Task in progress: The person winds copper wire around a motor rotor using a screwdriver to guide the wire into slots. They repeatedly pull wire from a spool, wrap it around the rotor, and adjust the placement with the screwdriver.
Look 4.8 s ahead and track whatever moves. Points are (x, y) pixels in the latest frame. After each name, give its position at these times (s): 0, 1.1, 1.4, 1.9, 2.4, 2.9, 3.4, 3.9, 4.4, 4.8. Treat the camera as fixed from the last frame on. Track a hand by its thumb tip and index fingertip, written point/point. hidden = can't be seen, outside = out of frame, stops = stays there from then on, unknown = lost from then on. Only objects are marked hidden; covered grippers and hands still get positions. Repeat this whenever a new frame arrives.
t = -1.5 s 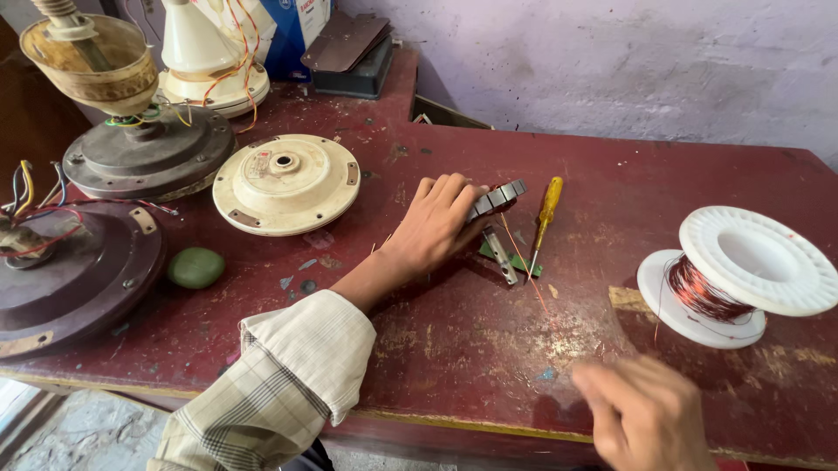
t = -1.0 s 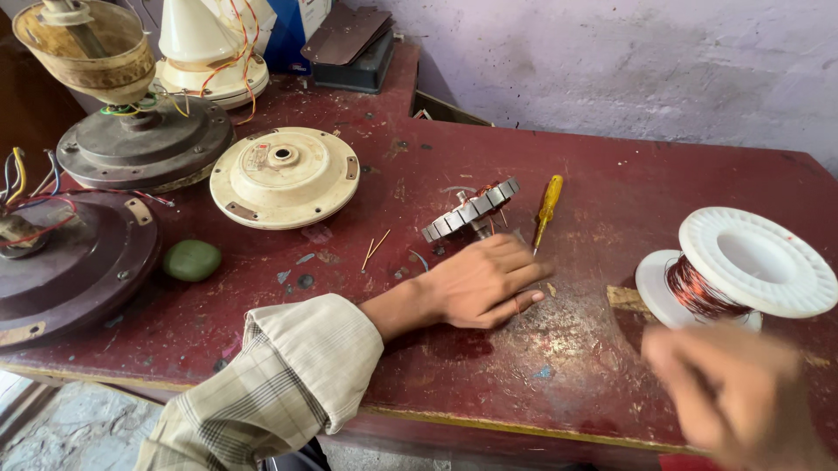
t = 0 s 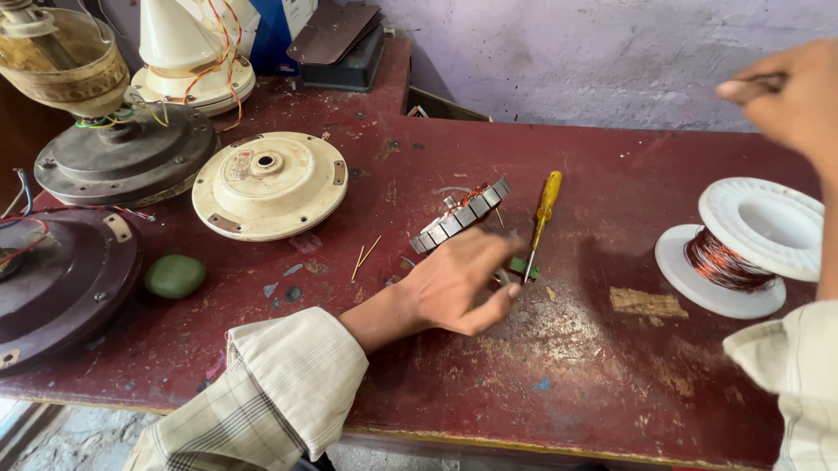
white spool of copper wire: (744, 251) (634, 189) (657, 202) (638, 274) (546, 295) (411, 126) (434, 122) (556, 108) (565, 94) (461, 65)
loose strand of copper wire: (642, 157) (610, 148) (601, 145) (553, 209) (614, 159) (598, 183) (581, 210) (561, 241) (559, 267) (488, 252)
left hand: (509, 286)/(523, 251) (532, 328)/(500, 310) (517, 295)/(519, 278) (545, 313)/(565, 259) (479, 230)/(478, 225) (410, 167)/(409, 158) (386, 161)/(376, 144) (419, 186)/(408, 146) (358, 36)/(404, 60) outside/(331, 2)
right hand: (722, 85)/(732, 77) (672, 187)/(639, 139) (710, 160)/(660, 149) (631, 229)/(638, 223) (643, 169)/(643, 170) (709, 149)/(757, 5) (538, 175)/(509, 152) (614, 126)/(561, 143) (592, 138)/(592, 173) (511, 228)/(502, 257)

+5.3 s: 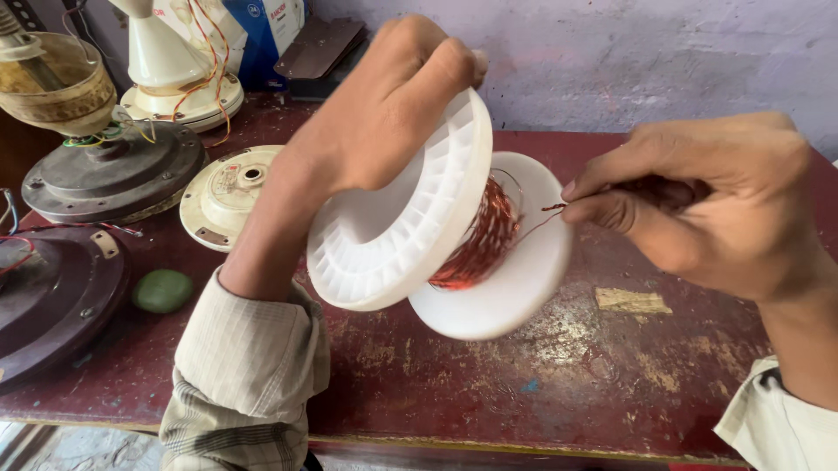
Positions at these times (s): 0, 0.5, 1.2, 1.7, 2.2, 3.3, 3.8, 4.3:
white spool of copper wire: (445, 229) (482, 261) (449, 157) (450, 110) (356, 94) hidden (485, 312) (493, 108)
loose strand of copper wire: (547, 213) (563, 244) hidden hidden (512, 164) (538, 246) hidden hidden
left hand: (474, 56)/(456, 78) (526, 129)/(543, 121) (453, 80)/(451, 115) outside/(362, 22) (337, 13)/(337, 45) unknown
right hand: (590, 202)/(595, 193) (584, 229)/(570, 222) (546, 198)/(532, 203) (527, 224)/(522, 229) (538, 200)/(537, 204) (564, 259)/(561, 253) (565, 174)/(567, 167) (485, 244)/(463, 214)

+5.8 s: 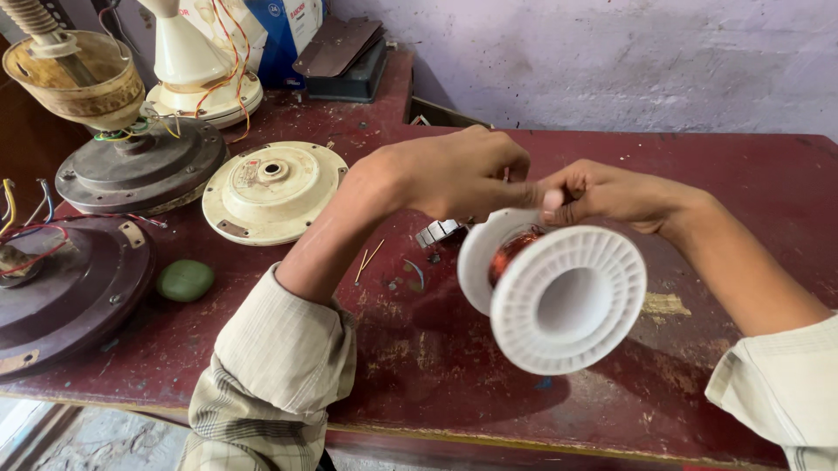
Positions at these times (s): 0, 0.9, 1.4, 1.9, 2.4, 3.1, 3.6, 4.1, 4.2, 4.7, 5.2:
white spool of copper wire: (553, 281) (594, 294) (594, 264) (640, 285) (678, 293) stops
metal motor rotor with shaft: (443, 232) (472, 211) (472, 213) (474, 214) (489, 213) (486, 202) stops
loose strand of copper wire: hidden hidden hidden hidden hidden (522, 196) (507, 180) (501, 223) (501, 230) (549, 230) (507, 228)
left hand: (552, 194)/(486, 202) (451, 237)/(474, 185) (455, 238)/(477, 189) (453, 234)/(477, 188) (485, 206)/(492, 187) (483, 219)/(486, 185) (484, 220)/(487, 179) (479, 220)/(479, 181) (477, 224)/(481, 182) (479, 219)/(468, 198) (482, 218)/(468, 192)
right hand: (543, 229)/(528, 230) (608, 255)/(572, 223) (607, 160)/(611, 160) (689, 314)/(591, 231) (493, 256)/(525, 174) (534, 209)/(535, 205) (521, 188)/(511, 186) (497, 216)/(500, 223) (494, 243)/(505, 249) (598, 240)/(598, 241) (517, 208)/(531, 201)

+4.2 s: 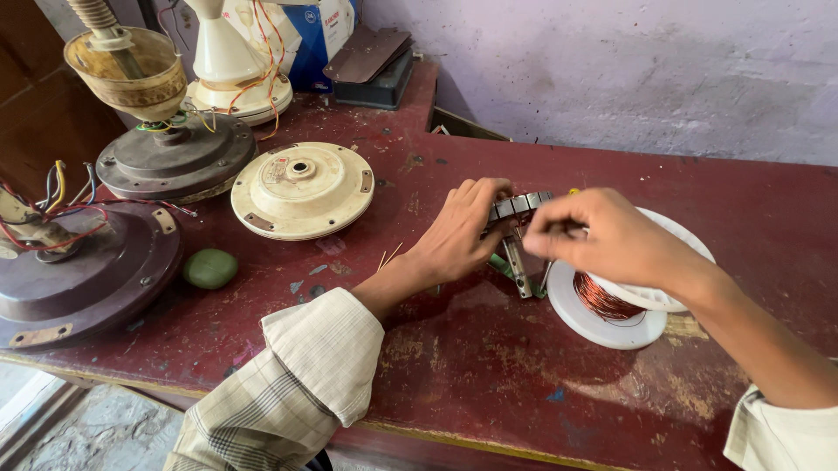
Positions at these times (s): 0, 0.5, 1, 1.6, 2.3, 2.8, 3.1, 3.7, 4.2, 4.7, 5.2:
loose strand of copper wire: (526, 238) (572, 242) (531, 237) (584, 223) (564, 214) (548, 207) (546, 190) (525, 239) (542, 264) (579, 301) (565, 239)
left hand: (501, 232)/(508, 191) (503, 227)/(494, 206) (507, 227)/(494, 200) (507, 229)/(494, 204) (499, 226)/(496, 201) (503, 229)/(497, 204) stops
right hand: (520, 250)/(530, 257) (621, 255)/(620, 256) (542, 218)/(555, 213) (647, 229)/(632, 231) (555, 230)/(583, 121) (551, 200)/(557, 221) (546, 180)/(541, 192) (529, 231)/(508, 231) (597, 317)/(605, 316) (529, 243)/(551, 248) (608, 243)/(583, 247)

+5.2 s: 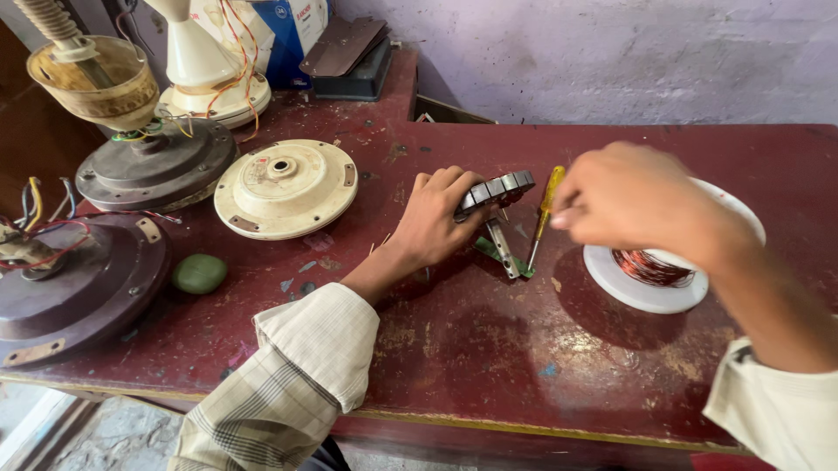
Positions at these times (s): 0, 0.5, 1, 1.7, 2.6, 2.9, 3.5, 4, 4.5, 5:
loose strand of copper wire: (543, 216) (574, 193) (551, 193) (514, 193) (490, 265) (492, 257) (497, 219) (488, 218) (479, 218) (492, 248)
left hand: (487, 211)/(481, 187) (486, 212)/(482, 189) (483, 209)/(479, 185) (485, 209)/(482, 181) (465, 217)/(478, 173) (467, 213)/(477, 173) (484, 210)/(479, 178) (495, 208)/(486, 178) (488, 213)/(491, 174) (476, 205)/(480, 176)
right hand: (586, 216)/(563, 222) (662, 209)/(634, 209) (510, 185)/(528, 165) (515, 204)/(507, 174) (494, 304)/(512, 313) (493, 282)/(520, 281) (514, 216)/(496, 221) (510, 215)/(511, 180) (482, 248)/(480, 226) (488, 313)/(508, 326)

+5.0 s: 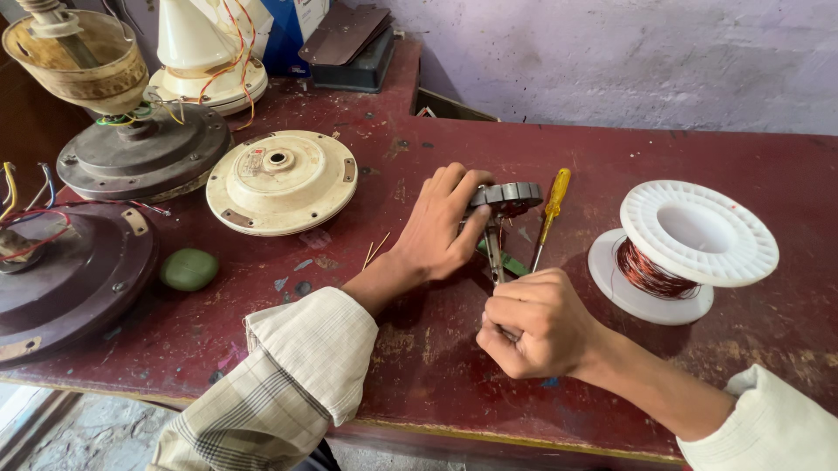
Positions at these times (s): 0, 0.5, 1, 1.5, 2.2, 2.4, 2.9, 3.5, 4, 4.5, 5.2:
loose strand of copper wire: (500, 255) (585, 189) (560, 195) (538, 200) (516, 211) (510, 215) (506, 227) (502, 241) (488, 246) (503, 254) (547, 263)
left hand: (485, 210)/(490, 180) (496, 211)/(485, 191) (504, 214)/(488, 184) (500, 215)/(491, 187) (498, 219)/(506, 171) (503, 216)/(502, 177) (506, 214)/(492, 178) (504, 216)/(500, 179) (500, 219)/(500, 178) (488, 219)/(492, 171) (487, 217)/(494, 175)
right hand: (493, 322)/(513, 337) (638, 203)/(652, 227) (523, 234)/(529, 184) (554, 200)/(532, 201) (488, 268)/(491, 208) (506, 236)/(509, 219) (508, 235)/(513, 181) (497, 263)/(524, 285) (492, 277)/(473, 268) (504, 305)/(538, 330) (589, 355)/(600, 372)

